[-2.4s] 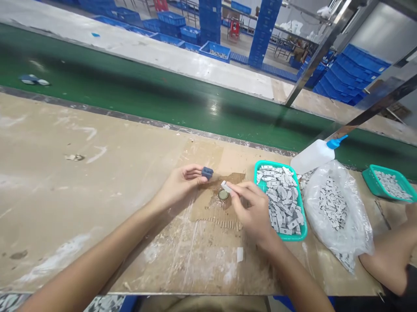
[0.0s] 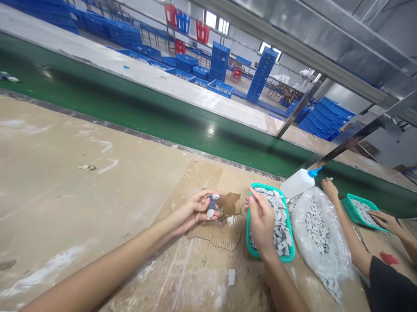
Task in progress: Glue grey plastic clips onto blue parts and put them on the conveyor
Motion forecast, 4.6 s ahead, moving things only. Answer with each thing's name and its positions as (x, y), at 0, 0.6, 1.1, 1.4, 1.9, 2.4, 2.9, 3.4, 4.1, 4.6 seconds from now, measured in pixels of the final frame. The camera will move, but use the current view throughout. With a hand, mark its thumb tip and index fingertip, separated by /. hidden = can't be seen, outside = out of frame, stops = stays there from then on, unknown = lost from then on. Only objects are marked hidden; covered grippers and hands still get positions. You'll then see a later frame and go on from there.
blue plastic part with white tip: (212, 205) (209, 201) (209, 181) (221, 148) (175, 134) stops
small grey plastic clip: (214, 197) (211, 193) (213, 177) hidden hidden hidden hidden hidden hidden hidden
small grey plastic clip: hidden hidden hidden (256, 199) (254, 199) (226, 208) (221, 210) stops
left hand: (217, 204)/(218, 196) (208, 202)/(212, 191) (215, 190)/(208, 177) (225, 156)/(217, 146) (215, 163)/(220, 159) (211, 161)/(216, 158) (211, 163)/(217, 158) (210, 163)/(217, 159) stops
right hand: (250, 199)/(247, 187) (260, 206)/(255, 197) (254, 202)/(254, 200) (257, 197)/(255, 194) (253, 201)/(250, 197) (228, 214)/(223, 207) (224, 216)/(219, 212) stops

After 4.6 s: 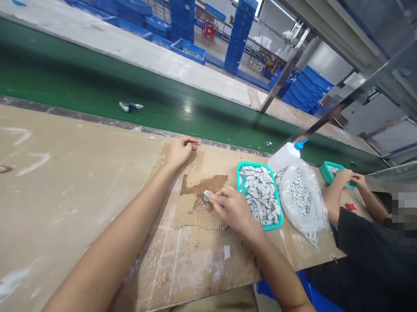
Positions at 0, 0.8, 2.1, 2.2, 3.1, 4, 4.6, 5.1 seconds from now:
small grey plastic clip: (207, 194) (209, 194) (207, 194) (206, 195) (236, 180) (232, 181) (230, 176) (215, 154)
blue plastic part with white tip: (268, 143) (268, 143) (242, 128) (231, 133) (227, 179) (232, 186) (237, 182) (224, 166)
left hand: (190, 146)/(199, 142) (191, 147)/(198, 146) (235, 134)/(230, 130) (224, 137)/(219, 130) (225, 187)/(224, 168) (233, 195)/(227, 174) (232, 184)/(231, 167) (214, 162)/(218, 153)
right hand: (212, 199)/(205, 196) (212, 199)/(209, 201) (211, 200)/(207, 200) (211, 200)/(208, 202) (244, 186)/(238, 176) (242, 188)/(233, 179) (246, 191)/(235, 173) (257, 184)/(269, 169)

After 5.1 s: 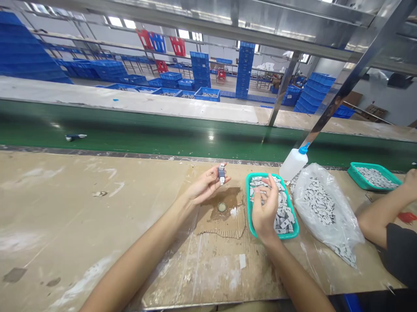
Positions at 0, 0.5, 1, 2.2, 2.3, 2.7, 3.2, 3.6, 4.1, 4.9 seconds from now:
small grey plastic clip: (222, 167) (221, 174) (240, 194) (239, 190) (238, 191) (237, 194) (238, 190) (223, 171) hidden hidden
blue plastic part with white tip: (222, 174) (220, 181) (231, 197) (230, 198) (230, 198) (231, 198) (232, 195) (222, 178) (154, 155) (154, 155)
left hand: (221, 174)/(225, 166) (220, 180)/(222, 174) (236, 188)/(240, 190) (239, 202)/(255, 199) (241, 203)/(254, 200) (244, 205)/(249, 206) (242, 203)/(249, 203) (228, 178)/(231, 174) (187, 156)/(203, 154) (179, 158)/(186, 155)
right hand: (258, 189)/(269, 174) (257, 190)/(267, 175) (238, 196)/(234, 186) (238, 207)/(240, 188) (238, 207)/(239, 189) (239, 208)/(239, 192) (236, 207)/(239, 190) (271, 181)/(267, 173) (261, 199)/(254, 190) (251, 187)/(250, 189)

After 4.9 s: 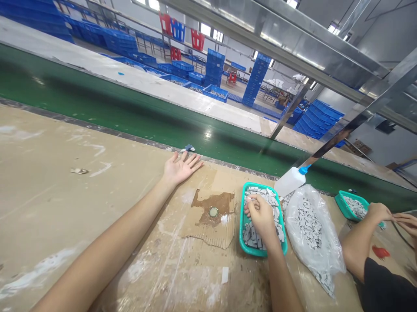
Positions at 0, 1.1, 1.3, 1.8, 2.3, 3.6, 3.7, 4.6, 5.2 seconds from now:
small grey plastic clip: (248, 202) (225, 202) (220, 204) (213, 210) (211, 211) (213, 209) (213, 208) (225, 199) (214, 206)
blue plastic part with white tip: hidden (271, 164) (271, 164) (271, 164) (271, 164) (271, 164) (247, 156) (207, 199) (213, 211)
left hand: (179, 152)/(187, 150) (191, 157)/(194, 152) (191, 157)/(194, 152) (191, 157)/(194, 153) (191, 156)/(195, 154) (241, 158)/(240, 154) (249, 159)/(246, 154) (211, 209)/(207, 198) (215, 219)/(214, 210)
right hand: (248, 198)/(246, 199) (222, 202)/(226, 202) (219, 204)/(220, 206) (215, 213)/(211, 212) (213, 215)/(210, 213) (215, 213)/(212, 213) (215, 213)/(212, 213) (230, 205)/(224, 197) (225, 212)/(215, 204)

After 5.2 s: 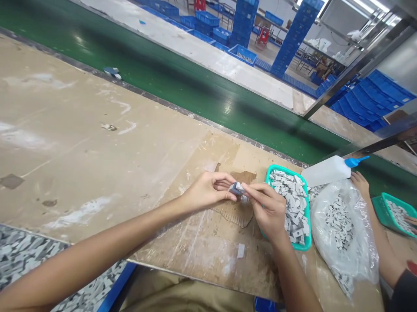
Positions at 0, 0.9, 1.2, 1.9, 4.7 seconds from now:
small grey plastic clip: (240, 186) (237, 185) (234, 184) (218, 168) hidden
blue plastic part with white tip: (235, 189) (235, 189) (231, 187) (215, 176) (192, 101)
left hand: (238, 199)/(237, 189) (233, 193)/(241, 177) (231, 192)/(240, 177) (217, 178)/(220, 167) (266, 141)/(257, 137)
right hand: (250, 194)/(242, 184) (250, 194)/(236, 186) (246, 196)/(231, 184) (279, 181)/(276, 170) (274, 188)/(273, 181)

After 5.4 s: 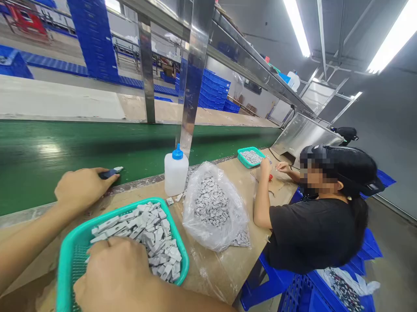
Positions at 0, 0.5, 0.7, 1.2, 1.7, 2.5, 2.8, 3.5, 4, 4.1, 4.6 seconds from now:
blue plastic part with white tip: (109, 173) outside outside hidden hidden hidden hidden hidden hidden hidden hidden
small grey plastic clip: hidden (84, 264) (68, 258) outside outside outside outside hidden hidden hidden outside
left hand: (130, 172)/(106, 174) outside outside unknown
right hand: (81, 281)/(86, 269) (80, 273)/(83, 266) (60, 272)/(53, 265) outside outside outside outside unknown

